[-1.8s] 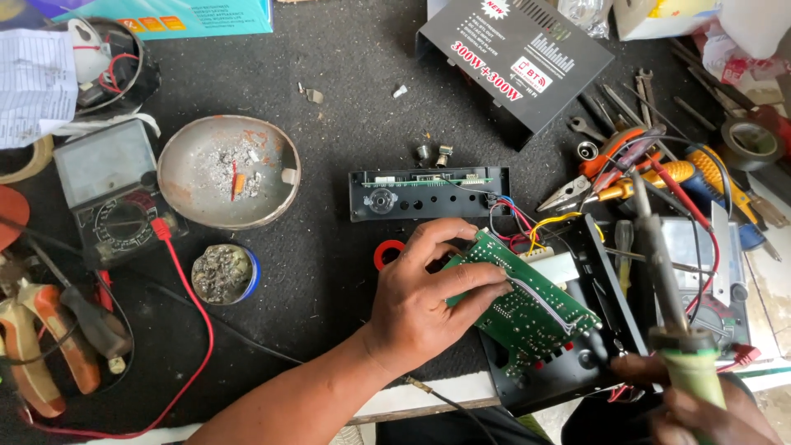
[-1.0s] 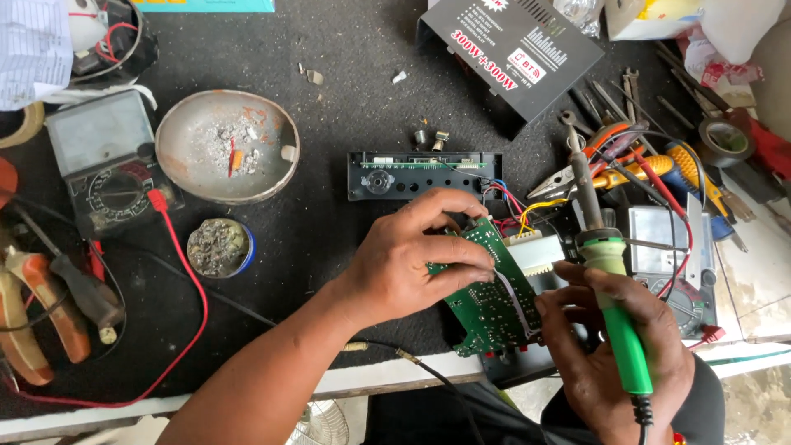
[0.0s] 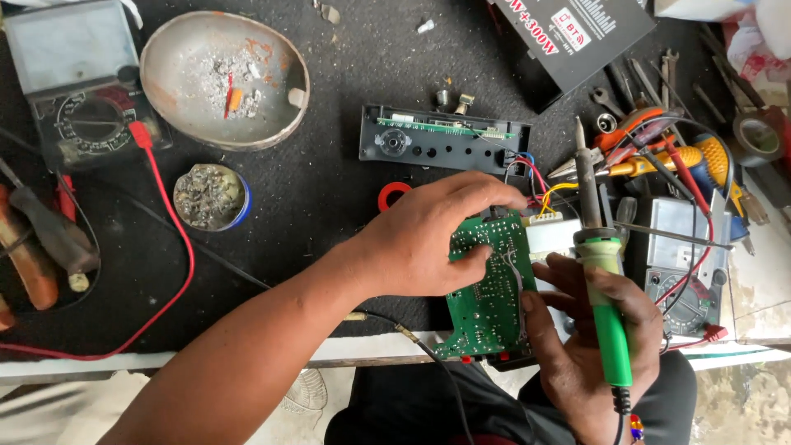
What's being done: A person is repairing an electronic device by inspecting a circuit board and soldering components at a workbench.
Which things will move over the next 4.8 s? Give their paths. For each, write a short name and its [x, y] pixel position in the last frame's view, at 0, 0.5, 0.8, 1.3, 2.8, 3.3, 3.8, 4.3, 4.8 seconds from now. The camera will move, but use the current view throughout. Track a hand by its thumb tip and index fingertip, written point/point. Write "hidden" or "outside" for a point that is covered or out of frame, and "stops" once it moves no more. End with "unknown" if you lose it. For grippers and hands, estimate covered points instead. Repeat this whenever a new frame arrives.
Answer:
green-handled soldering iron: [598, 244] [608, 241] [618, 245] [614, 245] [632, 369] [607, 370] [599, 360] [647, 296] [647, 293]
green circuit board: [487, 287] [489, 284] [496, 285] [500, 283] [521, 275] [533, 276] [541, 274] [526, 277] [528, 274]
left hand: [483, 246]/[522, 206] [487, 241]/[541, 195] [497, 237]/[545, 198] [501, 240]/[518, 226] [513, 229]/[526, 246] [528, 238]/[533, 246] [527, 232]/[534, 238] [529, 244]/[541, 241] [536, 240]/[524, 231]
right hand: [529, 305]/[600, 279] [533, 305]/[611, 283] [538, 306]/[619, 281] [537, 299]/[611, 281] [615, 422]/[588, 391] [598, 428]/[585, 378] [601, 414]/[584, 371] [619, 365]/[622, 337] [618, 360]/[622, 333]

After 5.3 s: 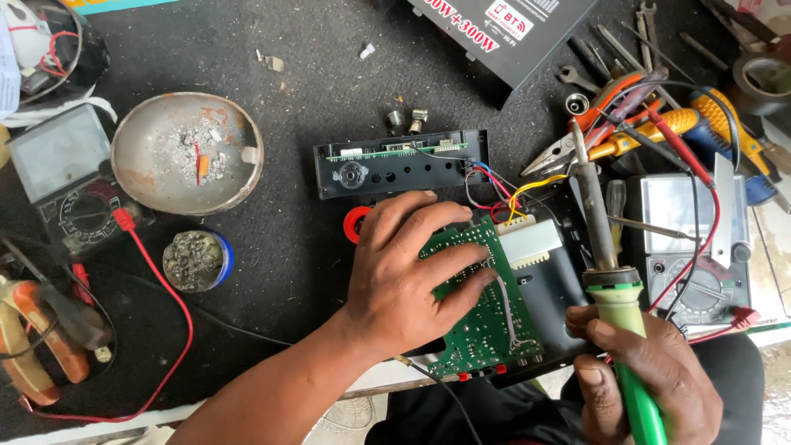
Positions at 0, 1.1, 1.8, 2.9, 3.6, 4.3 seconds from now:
green-handled soldering iron: [612, 284] [555, 215] [540, 202] [604, 391] [584, 400] [594, 397]
left hand: [493, 265]/[479, 255] [486, 267]/[480, 261] [482, 266]/[478, 264] [479, 264]/[473, 267] stops
right hand: [590, 359]/[598, 326] [517, 293]/[542, 258] [502, 279]/[533, 241] [596, 435]/[611, 428] [597, 421]/[602, 406] [588, 442]/[596, 430]

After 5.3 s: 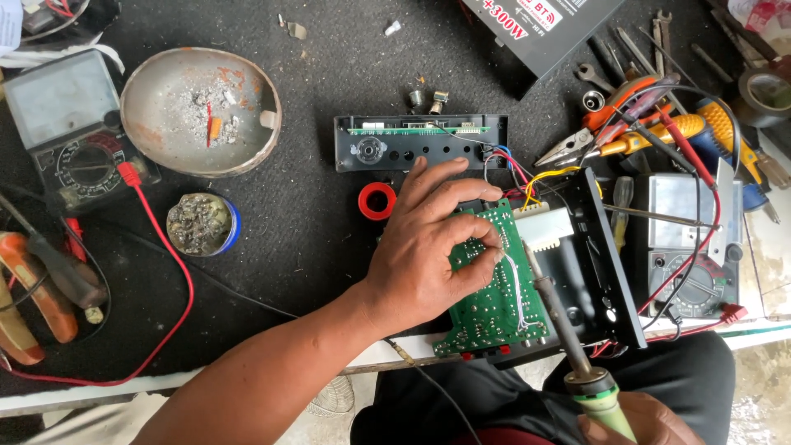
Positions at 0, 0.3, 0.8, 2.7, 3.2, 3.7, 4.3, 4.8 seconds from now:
green-handled soldering iron: [591, 384] [599, 369] [585, 385] [691, 393] [757, 410] outside [648, 390] [605, 294]
right hand: [580, 424]/[605, 431] [596, 427]/[600, 405] [585, 429]/[588, 425] [735, 407]/[675, 406] outside outside outside/[620, 407] [545, 349]/[582, 344]

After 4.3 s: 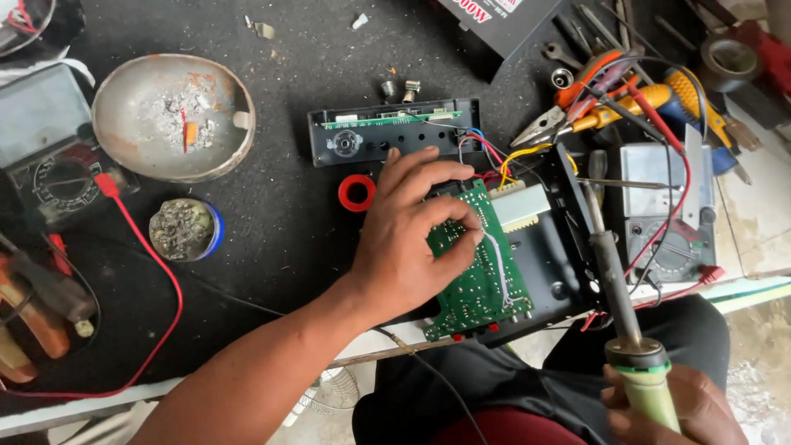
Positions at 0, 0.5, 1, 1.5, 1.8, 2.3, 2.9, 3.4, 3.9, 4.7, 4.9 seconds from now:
green-handled soldering iron: [638, 358] [583, 265] [555, 245] [556, 244] [568, 246] [577, 247] [571, 243] [570, 198] [516, 164] [532, 170] [535, 172]
left hand: [477, 229]/[468, 231] [474, 234]/[474, 227] [465, 221]/[470, 233] [462, 227]/[467, 216] [461, 221]/[470, 210] [463, 224]/[475, 227] [462, 223]/[478, 228] [472, 223]/[475, 219] [472, 221]/[467, 229] [469, 221]/[472, 228] [470, 222]/[475, 228]
right hand: [611, 426]/[612, 377] [530, 324]/[564, 315] [507, 304]/[536, 292] [505, 302]/[540, 289] [511, 302]/[549, 288] [519, 307]/[559, 292] [516, 299]/[556, 287] [518, 268]/[551, 248] [502, 233]/[500, 215] [496, 241]/[515, 223] [496, 240]/[516, 222]

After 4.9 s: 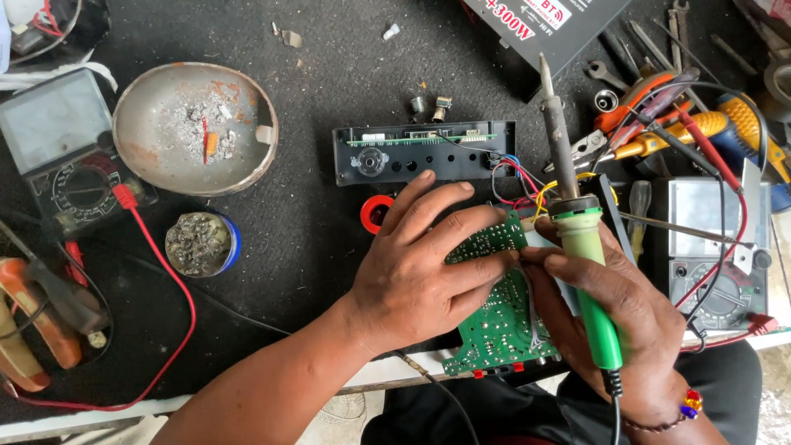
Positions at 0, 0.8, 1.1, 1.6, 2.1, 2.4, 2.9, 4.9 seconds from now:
green-handled soldering iron: [576, 211] [567, 212] [568, 208] [566, 207] [570, 211] [595, 221] [564, 223] [613, 398]
right hand: [527, 279]/[553, 266] [526, 282]/[544, 266] [524, 274]/[545, 261] [523, 280]/[550, 260] [525, 282]/[543, 261] [536, 296]/[564, 280] [536, 290]/[546, 276] [629, 423]/[618, 415]

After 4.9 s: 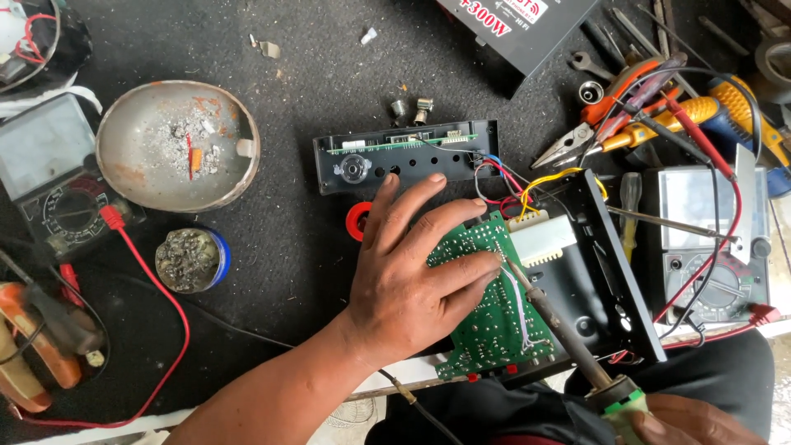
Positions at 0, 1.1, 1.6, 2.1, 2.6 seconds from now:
right hand: [632, 421]/[621, 412] [625, 444]/[615, 400] [602, 394]/[578, 364] [596, 405]/[582, 427] [618, 416]/[607, 424]

